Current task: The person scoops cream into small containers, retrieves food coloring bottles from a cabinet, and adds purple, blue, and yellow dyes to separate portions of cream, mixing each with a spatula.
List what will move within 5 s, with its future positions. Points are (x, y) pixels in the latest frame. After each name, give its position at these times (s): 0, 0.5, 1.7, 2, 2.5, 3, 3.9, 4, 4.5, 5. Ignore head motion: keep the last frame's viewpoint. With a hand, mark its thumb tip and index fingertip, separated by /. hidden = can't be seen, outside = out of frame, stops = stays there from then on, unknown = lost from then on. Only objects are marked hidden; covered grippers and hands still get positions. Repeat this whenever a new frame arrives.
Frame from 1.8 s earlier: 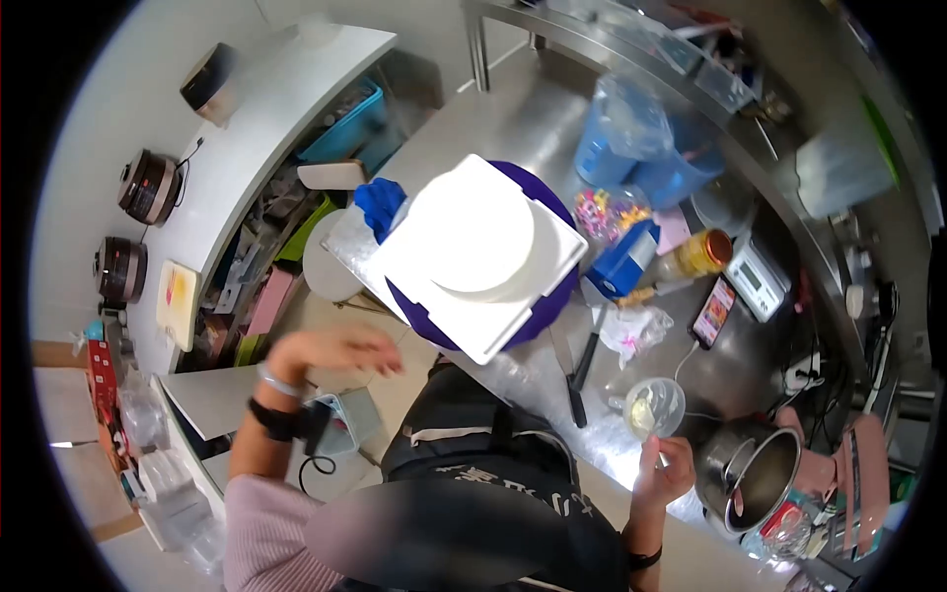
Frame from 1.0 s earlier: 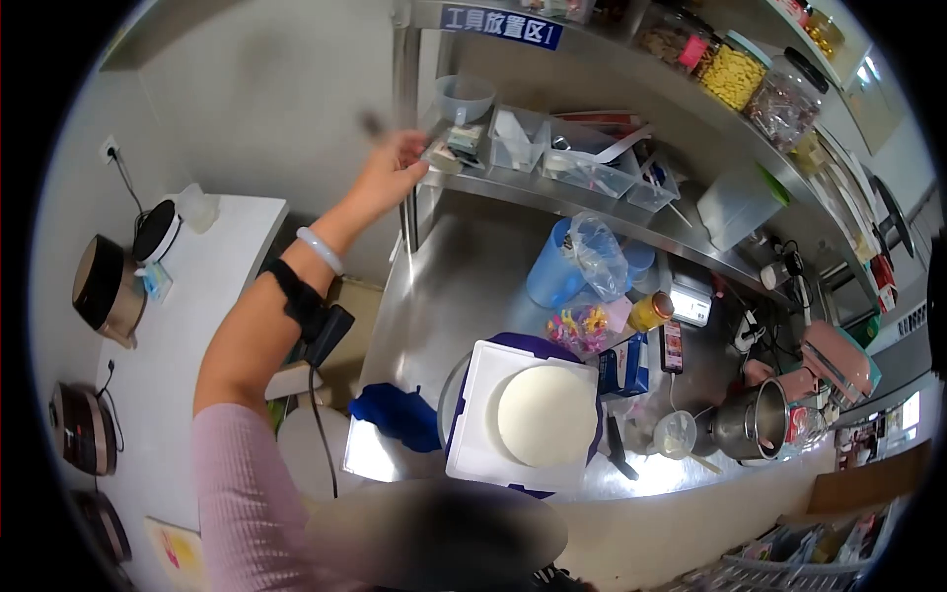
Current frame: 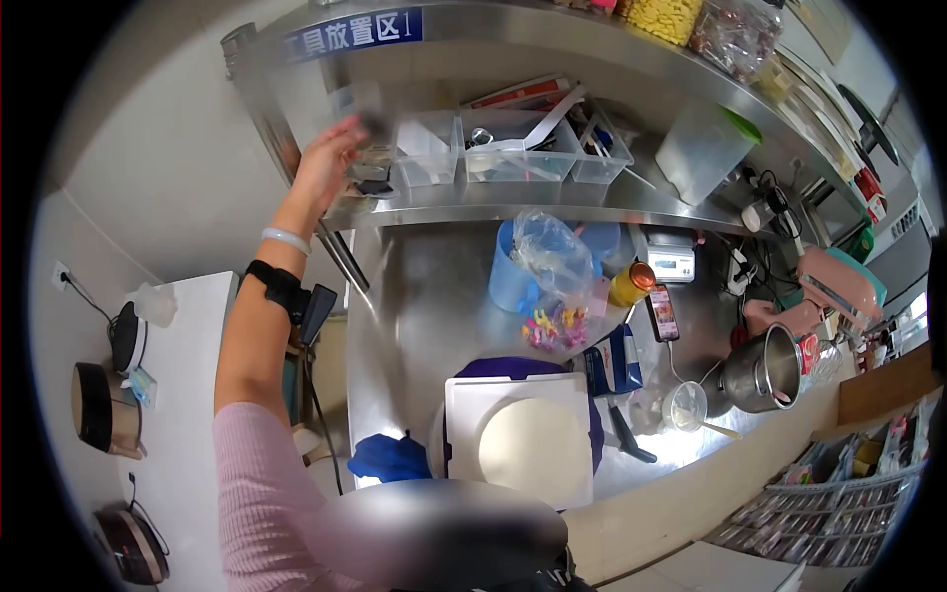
clear plastic measuring cup: (685, 406) (685, 406) (685, 406) (685, 406) (685, 406) (685, 406) (685, 406) (685, 406) (649, 410) (641, 414)
clear plastic measuring cup: (360, 111) (343, 244) (743, 449) (729, 433) (718, 431) stops
pink-handled spatula: (780, 395) (780, 395) (806, 375) (796, 379) (794, 376) (805, 373) (803, 367) (802, 367) (804, 373) (784, 420)
left hand: (349, 129)/(360, 115) (204, 371)/(223, 312) (723, 462)/(722, 452) (714, 450)/(711, 443) (708, 451)/(700, 443) (715, 464)/(697, 449) (785, 393)/(774, 377) (771, 395)/(771, 380) (648, 423)/(639, 424) (642, 442)/(644, 445)
right hand: (580, 572)/(579, 577) (640, 545)/(639, 553) (815, 384)/(813, 383) (802, 387)/(801, 386) (802, 381)/(796, 385) (811, 381)/(809, 375) (809, 372)/(803, 377) (810, 375)/(802, 379) (811, 397)/(803, 399) (787, 453)/(788, 441)

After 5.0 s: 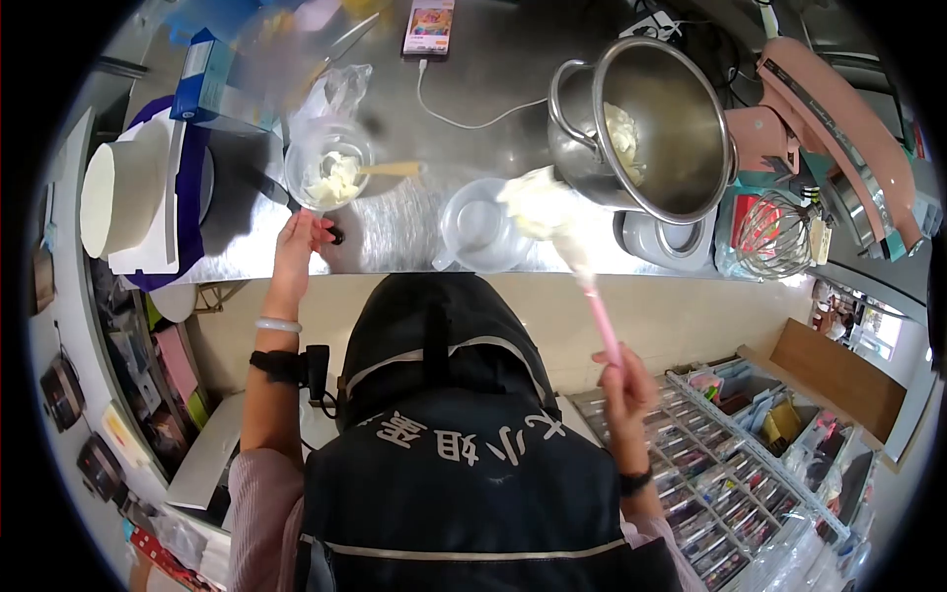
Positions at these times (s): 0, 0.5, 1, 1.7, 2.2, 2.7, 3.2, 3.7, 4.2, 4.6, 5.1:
pink-handled spatula: (582, 274) (600, 280) (673, 176) (687, 189) stops
yellow silicone spatula: hidden hidden hidden hidden hidden hidden hidden hidden hidden (389, 291) (578, 249)
blue silicone spatula: hidden hidden hidden hidden hidden hidden hidden hidden hidden (599, 322) (576, 226)
left hand: (307, 206)/(322, 214) (385, 265)/(385, 254) (441, 253)/(438, 267) (430, 245)/(423, 238) (382, 308)/(402, 268) (219, 339)/(237, 320) (210, 317)/(227, 305) (209, 311)/(223, 299) (216, 319)/(229, 304) (262, 337)/(279, 318) (417, 261)/(414, 226)
right hand: (607, 362)/(617, 337) (625, 357)/(637, 338) (717, 173)/(731, 165) (523, 245)/(533, 247) unknown

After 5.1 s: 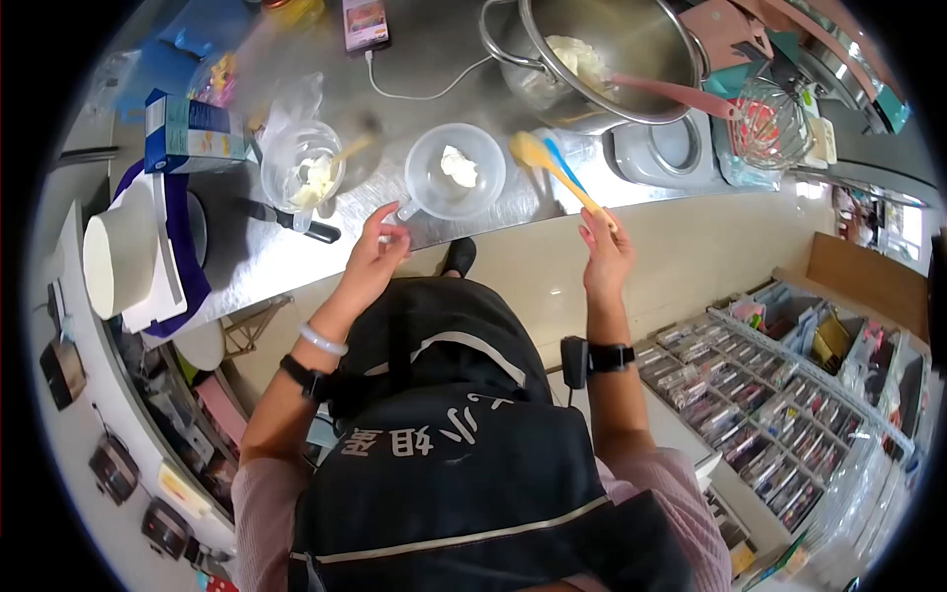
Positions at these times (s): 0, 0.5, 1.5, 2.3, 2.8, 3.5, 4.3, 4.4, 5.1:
clear plastic measuring cup: (303, 167) (303, 167) (302, 168) (324, 186) (325, 195) (339, 206) (333, 191) stops
yellow silicone spatula: (349, 151) (349, 151) (349, 151) (349, 151) (355, 190) (339, 201) (353, 179) (353, 179) hidden
yellow silicone spatula: (559, 175) (537, 134) (531, 110) stops
blue silicone spatula: (564, 164) (541, 158) (566, 173) (473, 71) (425, 123) stops
left hand: (406, 234)/(397, 203) (426, 219)/(426, 225) (299, 230)/(282, 224) (316, 236)/(328, 247) (315, 245)/(325, 258) (319, 254)/(321, 255) (315, 238)/(323, 246) (311, 258)/(318, 265) (634, 379)/(633, 377)
right hand: (600, 210)/(601, 201) (575, 168)/(585, 166) (576, 210)/(574, 201) (467, 98)/(469, 96) (362, 185)/(361, 164) (388, 218)/(360, 198) (423, 190)/(424, 170) (504, 241)/(507, 233) (606, 423)/(598, 420)

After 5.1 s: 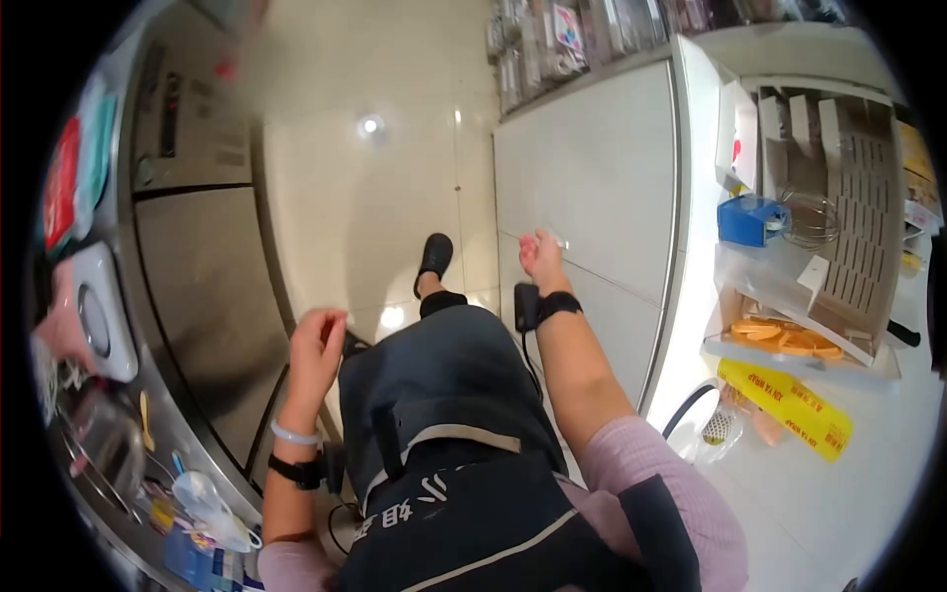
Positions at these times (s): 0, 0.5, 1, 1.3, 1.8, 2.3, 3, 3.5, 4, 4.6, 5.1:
white cabinet door: (589, 178) (571, 202) (453, 108) (451, 93) (461, 113) stops
purple food coloring bottle: hidden hidden hidden hidden hidden (556, 203) (448, 216) (450, 230) (413, 257) (350, 426) (397, 357)
blue food coloring bottle: hidden hidden hidden hidden hidden hidden hidden hidden (488, 211) (330, 386) (383, 328)
small white bottle cap: hidden hidden hidden hidden hidden hidden (453, 218) (454, 232) (419, 255) (358, 426) (392, 359)
left hand: (340, 318)/(340, 314) (550, 305)/(566, 235) (372, 135)/(363, 121) (380, 91)/(388, 78) (434, 185)/(431, 171) (447, 219)/(450, 211) (454, 221)/(449, 207) (454, 236)/(454, 219) (426, 260)/(414, 239) (355, 431)/(347, 409) (412, 365)/(404, 346)
right hand: (535, 226)/(531, 229) (492, 220)/(505, 225) (457, 238)/(461, 230) (505, 224)/(506, 221) (546, 201)/(548, 207) (555, 197)/(559, 201) (526, 202)/(531, 202) (541, 228)/(549, 226) (490, 217)/(504, 218) (337, 383)/(337, 362) (494, 235)/(493, 238)

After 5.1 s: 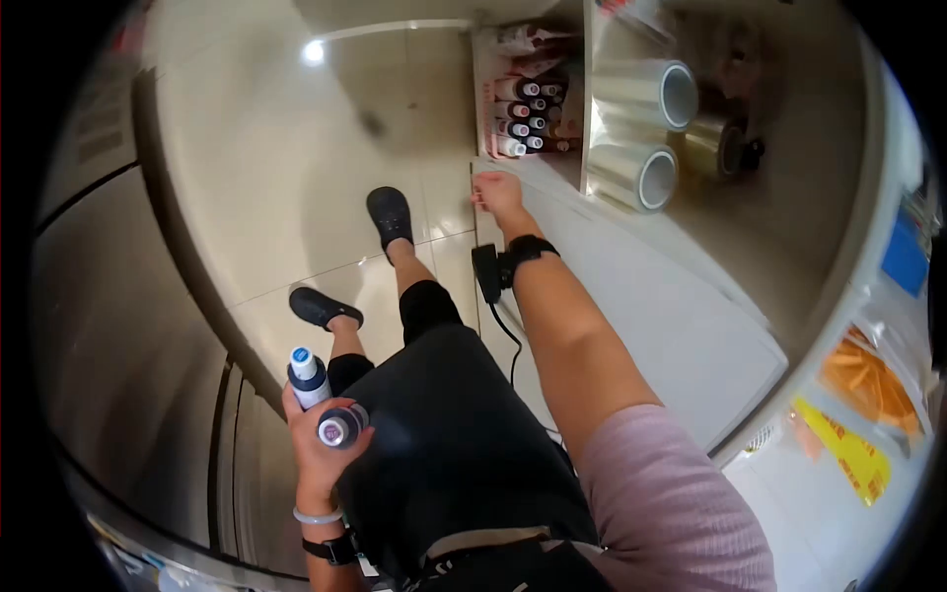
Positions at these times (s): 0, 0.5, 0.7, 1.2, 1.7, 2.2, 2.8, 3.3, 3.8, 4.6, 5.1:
purple food coloring bottle: (340, 426) (382, 351) (371, 333) (355, 357) (258, 591) outside outside outside outside outside outside
blue food coloring bottle: (308, 379) (364, 306) (353, 291) (335, 313) (207, 535) outside outside (152, 585) stops
yellow food coloring bottle: hidden hidden hidden (569, 137) (192, 411) hidden hidden hidden hidden hidden hidden
small white bottle cap: (333, 431) (378, 357) (362, 340) (348, 367) outside outside outside outside outside outside outside
left hand: (367, 432)/(347, 405) (404, 360)/(391, 331) (392, 342)/(381, 314) (381, 364)/(364, 338) outside/(240, 585) outside outside outside outside outside outside
right hand: (473, 173)/(473, 177) (536, 148)/(540, 143) (536, 150)/(545, 145) (548, 125)/(559, 132) (207, 476)/(203, 451) unknown

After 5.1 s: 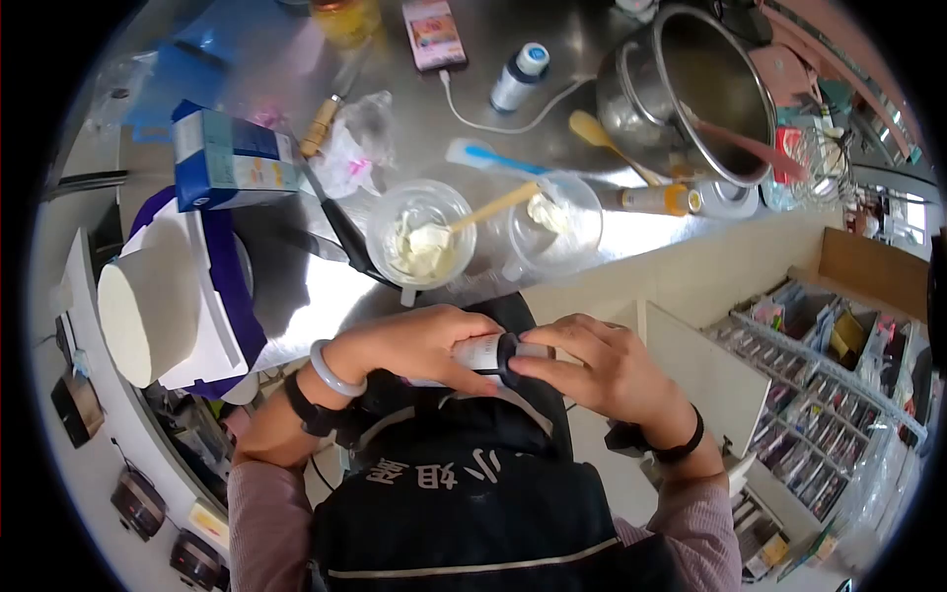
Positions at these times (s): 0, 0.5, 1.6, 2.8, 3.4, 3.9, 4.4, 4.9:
yellow silicone spatula: (482, 213) (482, 213) (462, 251) hidden (465, 278) (455, 259) stops
purple food coloring bottle: (485, 355) (445, 332) (357, 321) (368, 306) (371, 309) (290, 232) (406, 92) (404, 96)
small white bottle cap: (533, 352) (617, 243) hidden hidden hidden hidden (601, 219) (601, 219)
left hand: (491, 389)/(500, 347) (453, 351)/(469, 324) (356, 302)/(381, 311) (366, 297)/(381, 296) (370, 296)/(385, 303) (324, 247)/(291, 202) (421, 113)/(408, 74) (387, 291)/(387, 284)
right hand: (544, 374)/(525, 353) (599, 241)/(618, 219) (513, 271)/(496, 248) unknown

